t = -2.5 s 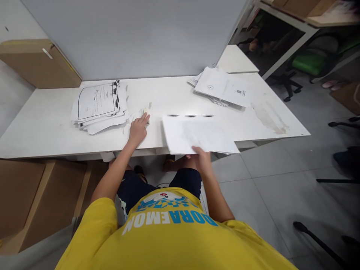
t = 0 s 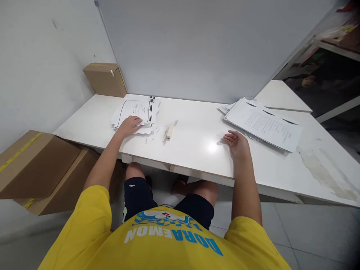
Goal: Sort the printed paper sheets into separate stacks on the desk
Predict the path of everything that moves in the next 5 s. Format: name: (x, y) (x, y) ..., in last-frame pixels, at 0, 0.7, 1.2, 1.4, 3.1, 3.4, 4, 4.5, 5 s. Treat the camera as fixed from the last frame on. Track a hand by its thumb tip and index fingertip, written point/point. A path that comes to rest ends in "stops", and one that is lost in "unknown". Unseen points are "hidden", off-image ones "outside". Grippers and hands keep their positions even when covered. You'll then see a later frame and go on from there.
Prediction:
black-bordered certificate sheets: (135, 112) (136, 108) (148, 115) (151, 133) (152, 127) (167, 154) (224, 123) (214, 127) (216, 129)
left hand: (141, 126)/(143, 121) (140, 121)/(141, 121) (146, 122)/(147, 120) (155, 145)/(157, 140) unknown
right hand: (234, 131)/(230, 132) (232, 129)/(228, 130) (207, 135)/(200, 137) (170, 135)/(165, 138) (176, 132)/(176, 128) (184, 142)/(185, 141) (242, 135)/(241, 129) (235, 137)/(229, 134) (220, 145)/(218, 142)

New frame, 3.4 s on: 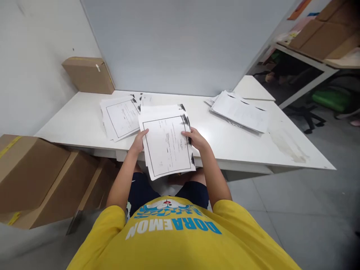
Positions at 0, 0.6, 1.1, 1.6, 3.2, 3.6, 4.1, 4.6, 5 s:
black-bordered certificate sheets: (167, 143) (215, 108) (205, 114) (207, 115) (188, 152) (190, 151) (188, 152) (181, 150) (177, 150)
left hand: (147, 126)/(150, 126) (187, 107)/(186, 98) (183, 119)/(178, 112) (182, 117)/(179, 115) unknown
right hand: (181, 132)/(180, 131) (230, 119)/(227, 115) (224, 121)/(218, 120) (212, 131)/(209, 129) (191, 166)/(183, 164) (177, 169)/(169, 164) (189, 167)/(181, 167) (206, 161)/(204, 168) (205, 159)/(199, 170)

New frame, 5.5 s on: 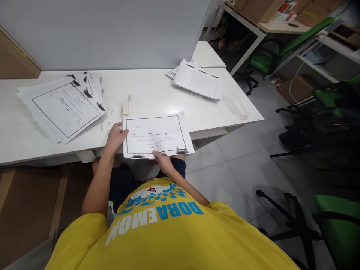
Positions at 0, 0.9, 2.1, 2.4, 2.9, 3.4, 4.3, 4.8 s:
black-bordered certificate sheets: (156, 135) (155, 132) (153, 130) (153, 128) (163, 121) (201, 76) (196, 86) (196, 86)
black-bordered certificate sheets: (65, 107) (65, 107) (65, 107) (65, 107) (65, 107) (65, 107) (60, 115) (94, 142)
left hand: (127, 131)/(122, 124) (124, 124)/(122, 117) (123, 121)/(127, 113) (123, 121)/(128, 114) (123, 120)/(126, 114) (123, 120)/(126, 114) (74, 133)/(75, 123) (114, 160)/(115, 148)
right hand: (152, 151)/(152, 147) (151, 149)/(150, 142) (151, 146)/(151, 141) (151, 147)/(151, 141) (161, 143)/(164, 137) (190, 89)/(190, 86) (186, 107)/(184, 114) (114, 131)/(112, 139)

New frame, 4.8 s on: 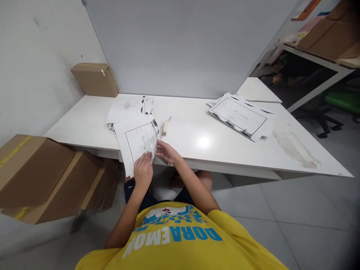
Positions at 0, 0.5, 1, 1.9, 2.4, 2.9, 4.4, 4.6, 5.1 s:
black-bordered certificate sheets: (139, 143) (136, 136) (154, 118) (187, 126) (186, 155) (185, 153) (190, 151) (191, 152) (192, 158)
left hand: (148, 162)/(151, 153) (123, 151)/(107, 142) (143, 124)/(139, 115) (162, 122)/(159, 117) (165, 123)/(166, 121) (164, 133)/(167, 126) (164, 134)/(167, 126) (164, 134)/(167, 126) (165, 140)/(164, 133)
right hand: (155, 139)/(151, 145) (154, 138)/(153, 137) (176, 129)/(176, 128) (190, 148)/(189, 145) (178, 168)/(181, 176) (176, 165)/(180, 174) (181, 161)/(180, 164) (185, 161)/(183, 163) (185, 169)/(183, 167)

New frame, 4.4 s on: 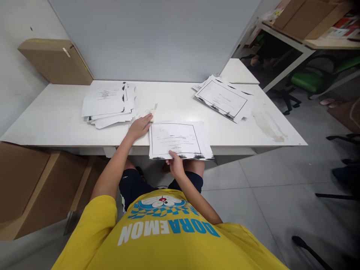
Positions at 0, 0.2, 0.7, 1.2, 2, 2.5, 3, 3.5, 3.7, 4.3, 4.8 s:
black-bordered certificate sheets: (178, 140) (179, 141) (181, 146) (177, 138) (182, 140) (184, 137) (184, 137) (238, 95) (240, 92) (224, 95) (224, 95)
left hand: (150, 125)/(153, 116) (150, 125)/(153, 116) (152, 131)/(150, 124) (148, 127)/(147, 121) (154, 124)/(151, 113) stops
right hand: (170, 150)/(170, 154) (174, 150)/(172, 153) (175, 158)/(173, 157) (188, 148)/(191, 153) (177, 150)/(177, 151) (180, 148)/(180, 150) (182, 148)/(182, 147) (238, 100)/(236, 105) (230, 92)/(228, 93) (209, 109)/(211, 110) (214, 113)/(212, 112)

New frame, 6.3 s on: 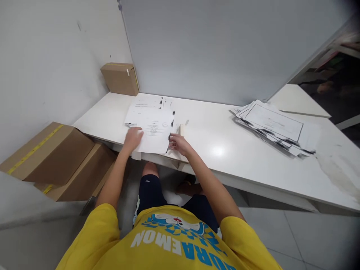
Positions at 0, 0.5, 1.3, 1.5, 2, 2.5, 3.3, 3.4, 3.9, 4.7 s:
borderless printed sheets with round seal: (154, 131) (155, 125) (150, 133) (143, 143) (145, 149) (144, 148) (152, 133) (153, 123) (164, 125) (185, 157)
left hand: (143, 134)/(143, 131) (127, 125)/(126, 125) (122, 148)/(121, 147) (125, 163)/(126, 159) (135, 157)/(138, 157) (137, 155)/(136, 150) (138, 136)/(135, 128) (138, 138)/(134, 129) (146, 133)/(146, 125) (170, 147)/(169, 146)
right hand: (169, 136)/(170, 136) (169, 130)/(169, 128) (172, 136)/(170, 132) (166, 144)/(164, 138) (164, 145)/(167, 138) (163, 143)/(164, 142) (178, 134)/(180, 141) (181, 133)/(183, 142) (188, 138)/(186, 139) (180, 177)/(179, 171)

